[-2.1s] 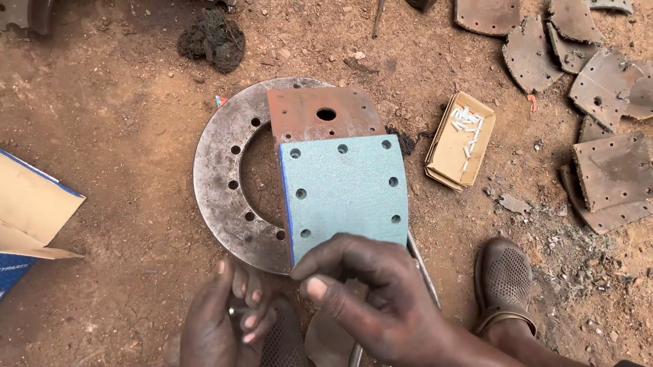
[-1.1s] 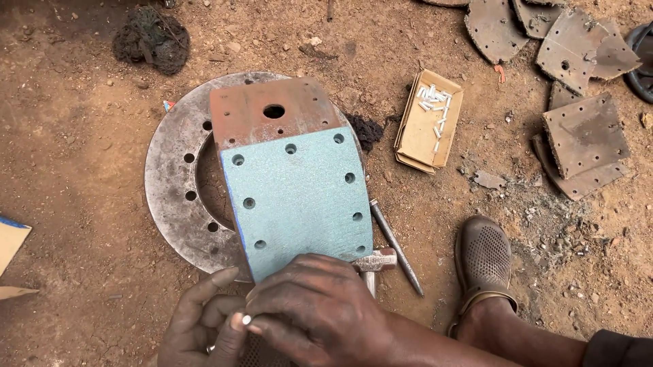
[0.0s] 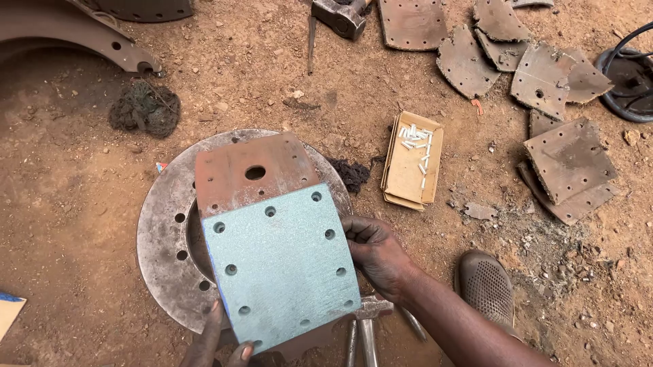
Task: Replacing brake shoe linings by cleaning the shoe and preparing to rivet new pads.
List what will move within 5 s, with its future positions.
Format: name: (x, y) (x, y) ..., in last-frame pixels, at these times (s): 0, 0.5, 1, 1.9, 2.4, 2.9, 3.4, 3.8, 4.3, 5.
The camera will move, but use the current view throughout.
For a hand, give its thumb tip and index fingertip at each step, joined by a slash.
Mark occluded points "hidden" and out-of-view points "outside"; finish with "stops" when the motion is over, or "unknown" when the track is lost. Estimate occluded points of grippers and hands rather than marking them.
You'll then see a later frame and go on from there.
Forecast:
light blue brake lining: (283, 265) (282, 265) (279, 268) (284, 269) (284, 267) (280, 269) (286, 268) (279, 270) (280, 270) (275, 277)
small silver rivet: hidden hidden hidden hidden (332, 235) (332, 225) (336, 223) (341, 220) stops
small silver rivet: hidden hidden hidden hidden hidden hidden (238, 363) hidden hidden (259, 297)
left hand: (248, 337)/(222, 293) (245, 339)/(219, 296) (237, 331)/(220, 290) (262, 344)/(223, 292) (260, 344)/(220, 301) (218, 361)/(222, 341) (236, 366)/(233, 359) (242, 284)/(242, 281) (244, 282)/(251, 280) (241, 292)/(223, 263)
right hand: (335, 242)/(325, 237) (340, 217)/(332, 218) (341, 218)/(331, 221) (355, 213)/(326, 218) (342, 219)/(338, 208) (337, 214)/(338, 207) (341, 212)/(341, 206) stops

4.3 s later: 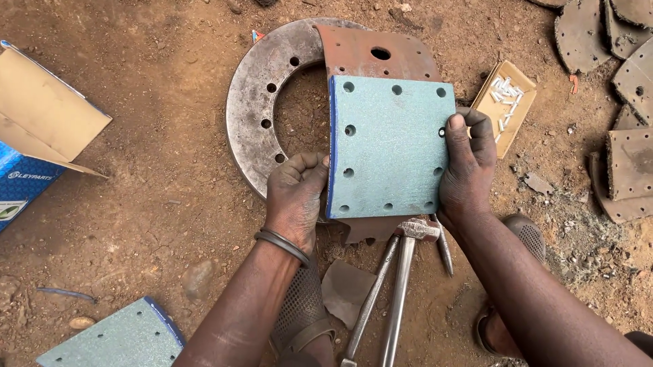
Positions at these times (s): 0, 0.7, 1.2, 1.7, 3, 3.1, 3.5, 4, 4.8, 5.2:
rusty curved brake shoe: (386, 75) (386, 76) (385, 64) (408, 81) (451, 148) (396, 167) (353, 173) (353, 175) (346, 167) (346, 167)
light blue brake lining: (391, 148) (392, 149) (394, 141) (428, 152) (323, 206) (319, 157) hidden hidden (323, 242) (319, 246)
small silver rivet: (442, 133) (444, 134) (444, 127) hidden hidden hidden (391, 211) (395, 214) (392, 210) (390, 213)
small silver rivet: hidden (349, 174) (351, 167) (409, 183) (342, 210) (334, 194) (312, 195) (316, 197) (314, 193) (311, 195)
left hand: (330, 160)/(335, 162) (342, 159)/(317, 135) (339, 161)/(332, 144) (383, 186)/(383, 161) unknown
right hand: (456, 120)/(452, 118) (458, 121)/(453, 119) (459, 116)/(452, 108) (485, 122)/(463, 121) (423, 162)/(409, 160) (424, 158)/(411, 154) (383, 129)/(389, 158) (384, 143)/(388, 163) (478, 142)/(486, 131) (481, 139)/(488, 136)

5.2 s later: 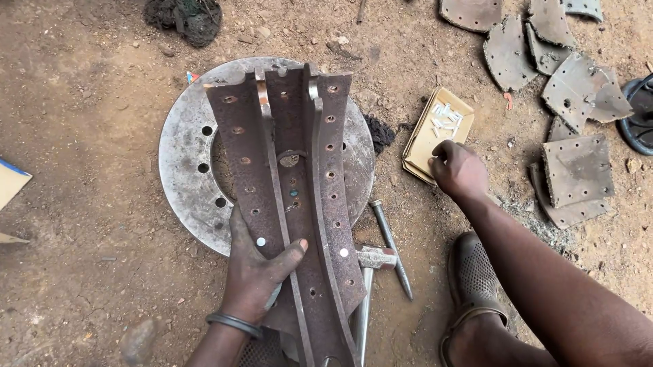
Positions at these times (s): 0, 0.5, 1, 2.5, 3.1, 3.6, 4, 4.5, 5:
rusty curved brake shoe: (296, 209) (292, 210) (297, 207) (299, 208) (296, 207) (293, 208) (236, 257) (259, 234) (252, 221)
light blue brake lining: (272, 297) (271, 297) (275, 292) (279, 289) (286, 292) (272, 263) (232, 345) (246, 300) (232, 287)
small silver rivet: (344, 253) (342, 253) (347, 248) (349, 244) (346, 242) (348, 240) (325, 274) (331, 239) (325, 239)
small silver rivet: (261, 242) (260, 241) (265, 237) (268, 236) (265, 237) (261, 249) (259, 260) (255, 273) (242, 266)
small silver rivet: hidden hidden hidden (341, 217) (338, 216) (338, 214) (306, 250) (313, 218) (308, 215)
left hand: (304, 244)/(234, 206) (302, 245)/(249, 195) (307, 240)/(250, 194) (309, 238)/(239, 203) (308, 237)/(238, 200) (307, 210)/(223, 185) (248, 280)/(199, 249) (261, 237)/(209, 222) (254, 227)/(184, 231)
right hand: (432, 162)/(439, 158) (423, 137)/(428, 139) (350, 211)/(352, 218) (357, 209)/(337, 219) (346, 215)/(338, 224) (351, 215)/(341, 217) (333, 253)/(340, 255) (333, 226)/(334, 224) (378, 288)/(406, 277)

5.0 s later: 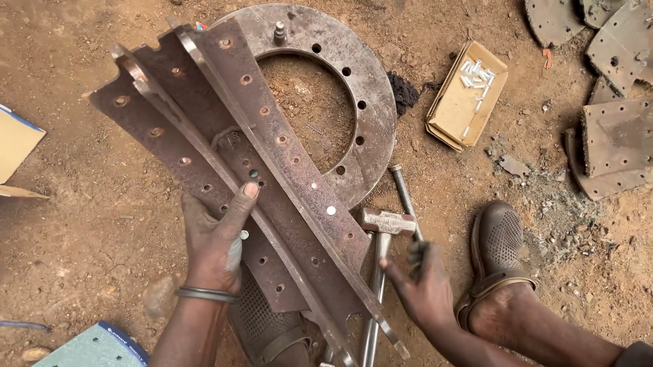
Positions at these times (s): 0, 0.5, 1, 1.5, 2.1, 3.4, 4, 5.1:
rusty curved brake shoe: (255, 189) (258, 194) (258, 187) (261, 189) (259, 191) (258, 188) (263, 195) (266, 175)
light blue brake lining: (234, 255) (225, 251) (227, 248) (232, 248) (226, 248) (228, 233) (230, 237) (237, 217)
steel-handled hammer: (383, 250) (405, 242) (367, 195) (389, 192) (355, 193) (321, 270) outside (351, 236)
small silver rivet: (331, 211) (326, 217) (326, 216) (329, 213) (322, 216) (320, 213) (319, 218) (323, 202)
left hand: (255, 195)/(187, 197) (251, 193)/(181, 189) (256, 192)/(180, 184) (259, 190)/(183, 185) (254, 189)/(176, 183) (250, 177)/(193, 162) (245, 176)/(189, 158) (257, 169)/(192, 158)
right hand: (383, 263)/(414, 254) (399, 257)/(398, 267) (375, 229)/(386, 208) (408, 219)/(408, 194) (370, 217)/(376, 194) (403, 261)/(392, 266) (467, 230)/(438, 243) unknown

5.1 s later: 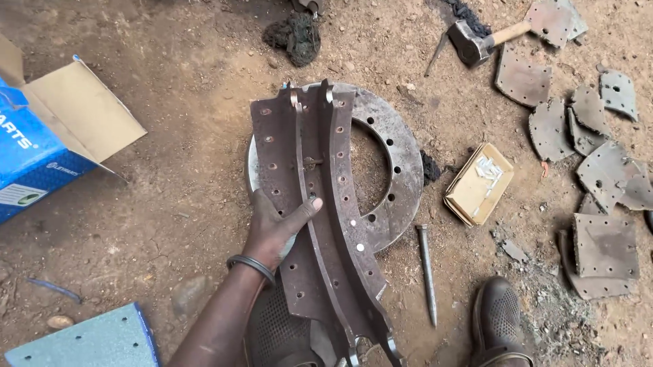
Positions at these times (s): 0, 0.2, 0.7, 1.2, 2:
rusty curved brake shoe: (318, 216) (318, 228) (324, 231) (321, 223) (319, 224)
light blue brake lining: (288, 246) (286, 257) (289, 259) (289, 250) (287, 252)
steel-handled hammer: (399, 264) (385, 261) (568, 241) (493, 245) (389, 249)
small silver rivet: (360, 247) (359, 258) (362, 260) (361, 252) (356, 252)

